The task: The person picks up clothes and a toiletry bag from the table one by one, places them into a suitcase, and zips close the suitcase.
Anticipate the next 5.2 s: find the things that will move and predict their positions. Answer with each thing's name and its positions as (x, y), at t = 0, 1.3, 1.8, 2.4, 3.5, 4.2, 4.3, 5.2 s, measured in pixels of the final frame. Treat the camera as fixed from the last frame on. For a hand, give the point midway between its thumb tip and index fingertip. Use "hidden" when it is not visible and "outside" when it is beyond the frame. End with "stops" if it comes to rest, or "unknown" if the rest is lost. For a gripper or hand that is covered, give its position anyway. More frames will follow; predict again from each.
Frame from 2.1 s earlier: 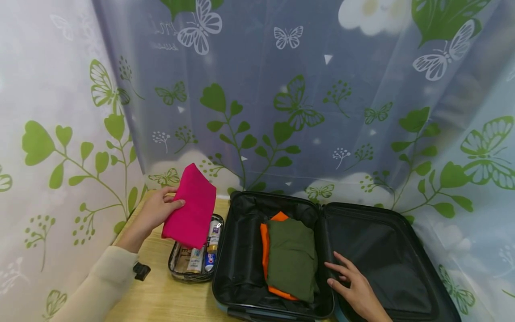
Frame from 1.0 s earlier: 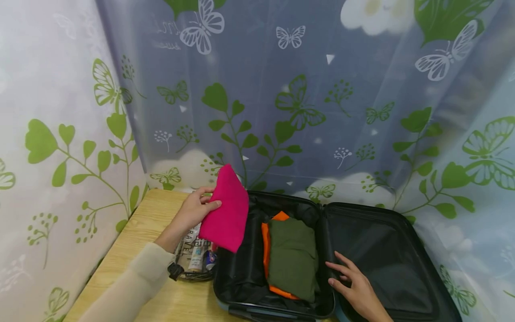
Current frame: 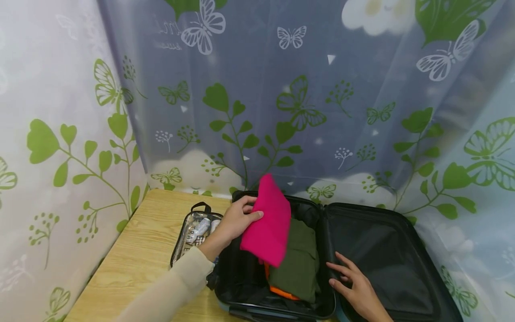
folded pink garment: (268, 222) (316, 240) (319, 248) (298, 254) stops
left hand: (262, 204) (305, 220) (306, 229) (285, 227) (250, 223) (229, 218) (225, 217) (203, 220)

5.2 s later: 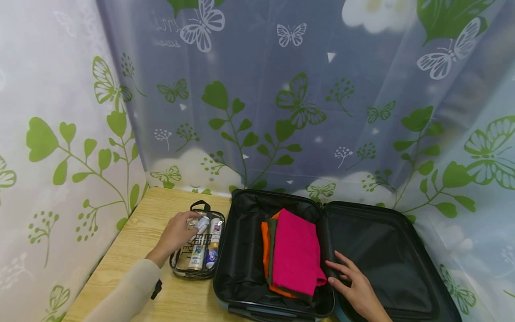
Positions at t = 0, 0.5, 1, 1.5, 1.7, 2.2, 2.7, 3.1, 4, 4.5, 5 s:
clear toiletry bag: (198, 243) (198, 243) (198, 243) (198, 243) (198, 243) (198, 243) (198, 241) (199, 239) (198, 238) (193, 236) (190, 225)
left hand: (202, 219) (193, 223) (188, 224) (187, 229) (186, 229) (188, 229) (188, 226) (188, 222) (188, 217) (185, 214) (182, 203)

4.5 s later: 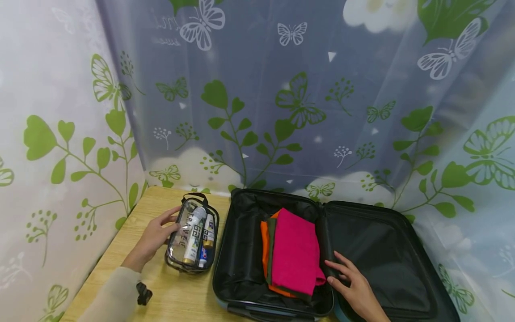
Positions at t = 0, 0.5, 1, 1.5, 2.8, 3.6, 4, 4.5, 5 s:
clear toiletry bag: (192, 235) (189, 225) (199, 217) (211, 218) (245, 230) (255, 237) (254, 238) (253, 241) (245, 248)
left hand: (184, 213) (181, 202) (188, 194) (200, 194) (235, 204) (246, 210) (246, 211) (245, 215) (246, 220)

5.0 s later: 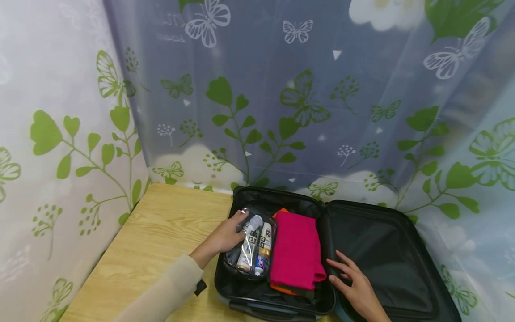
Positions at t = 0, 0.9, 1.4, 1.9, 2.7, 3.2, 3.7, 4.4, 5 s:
blue suitcase with black lining: (329, 256) (329, 256) (329, 256) (328, 257) (317, 256) (309, 256) (300, 256) (289, 255) (280, 254)
left hand: (248, 218) (238, 222) (236, 225) (233, 225) (223, 224) (215, 223) (205, 223) (194, 222) (186, 222)
right hand: (323, 259) (323, 259) (323, 260) (322, 259) (312, 259) (308, 260) (315, 260) (344, 259) (363, 258)

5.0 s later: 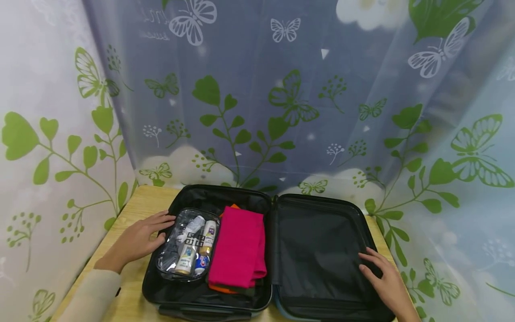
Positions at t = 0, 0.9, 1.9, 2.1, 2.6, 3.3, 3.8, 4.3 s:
blue suitcase with black lining: (272, 253) (269, 253) (269, 253) (269, 252) (269, 251) (271, 248) (270, 246) (272, 243)
right hand: (352, 254) (363, 255) (368, 257) (368, 257) (374, 252) (387, 237) (390, 226) (381, 212)

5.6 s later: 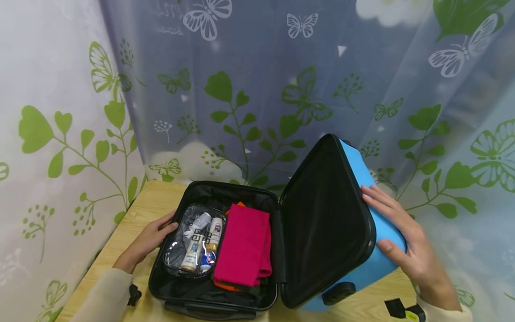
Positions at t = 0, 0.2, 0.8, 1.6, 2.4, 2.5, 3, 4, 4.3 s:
blue suitcase with black lining: (280, 237) (282, 237) (283, 234) (273, 234) (266, 234) (265, 234) (262, 236) (258, 239) (257, 240)
left hand: (183, 214) (186, 215) (204, 217) (207, 219) (207, 218) stops
right hand: (366, 211) (362, 211) (337, 215) (291, 222) (251, 231) (246, 232) (223, 246) (199, 259) (196, 260)

